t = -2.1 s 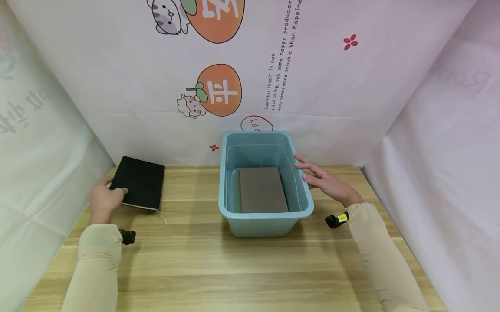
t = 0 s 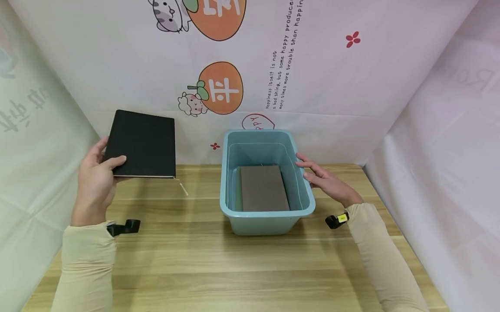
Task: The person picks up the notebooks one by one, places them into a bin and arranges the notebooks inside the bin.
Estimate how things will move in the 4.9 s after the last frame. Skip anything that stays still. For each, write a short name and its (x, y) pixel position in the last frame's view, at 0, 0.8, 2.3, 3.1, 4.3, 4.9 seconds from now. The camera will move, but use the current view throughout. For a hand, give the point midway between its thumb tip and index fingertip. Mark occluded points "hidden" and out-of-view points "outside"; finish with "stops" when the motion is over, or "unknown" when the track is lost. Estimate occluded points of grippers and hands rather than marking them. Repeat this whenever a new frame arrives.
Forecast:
black notebook: (142, 144) (154, 134) (201, 123) (233, 128) (257, 132) (263, 147)
left hand: (120, 143) (132, 133) (181, 122) (213, 127) (240, 130) (248, 139)

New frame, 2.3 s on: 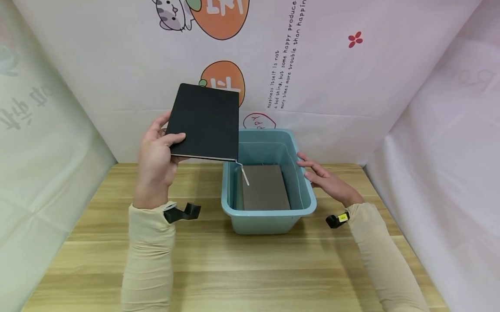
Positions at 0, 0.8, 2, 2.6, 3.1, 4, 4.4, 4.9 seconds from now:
black notebook: (204, 122) (236, 128) (259, 131) (265, 146) (267, 151) (270, 174) (260, 188) (260, 188)
left hand: (184, 121) (216, 126) (242, 129) (250, 138) (254, 141) (263, 152) (266, 150) (263, 140)

